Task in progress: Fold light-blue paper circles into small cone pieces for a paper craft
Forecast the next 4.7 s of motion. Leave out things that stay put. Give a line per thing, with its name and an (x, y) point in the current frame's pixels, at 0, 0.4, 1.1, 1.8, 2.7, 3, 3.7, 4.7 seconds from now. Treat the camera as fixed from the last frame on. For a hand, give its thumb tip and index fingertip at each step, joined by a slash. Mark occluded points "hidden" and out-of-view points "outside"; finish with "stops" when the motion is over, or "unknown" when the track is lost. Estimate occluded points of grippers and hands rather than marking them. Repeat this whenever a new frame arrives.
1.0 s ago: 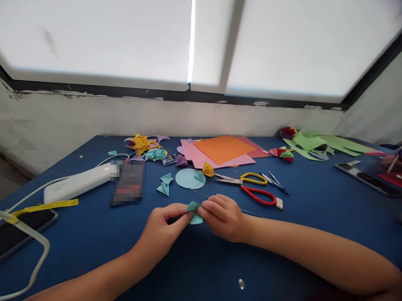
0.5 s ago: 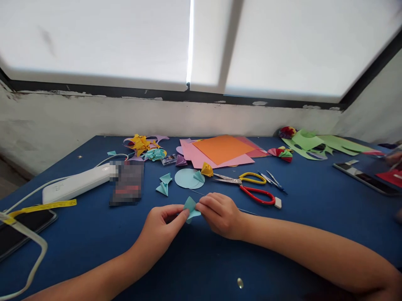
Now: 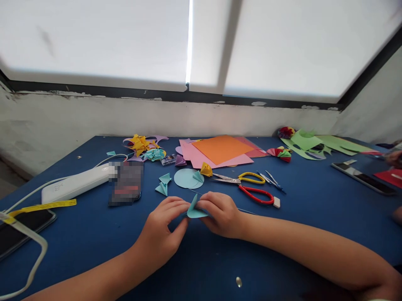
light-blue folded paper circle: (195, 209) (195, 210) (185, 205) (191, 206) (193, 217) (194, 215) (194, 214) (187, 214)
thin white thread: (241, 210) (241, 210) (201, 193) (206, 195) (252, 219) (254, 217) (250, 210) (229, 206)
left hand: (188, 215)/(197, 209) (187, 219)/(195, 217) (182, 209)/(183, 212) (187, 216)/(193, 216) (192, 244)/(195, 231) (191, 246)/(196, 232) (189, 241)/(197, 229) (188, 231)/(191, 228)
right hand: (199, 214)/(196, 208) (197, 222)/(200, 220) (205, 195)/(205, 193) (210, 195)/(211, 195) (207, 229)/(203, 223) (204, 232)/(203, 225) (208, 235)/(202, 227) (212, 237)/(200, 222)

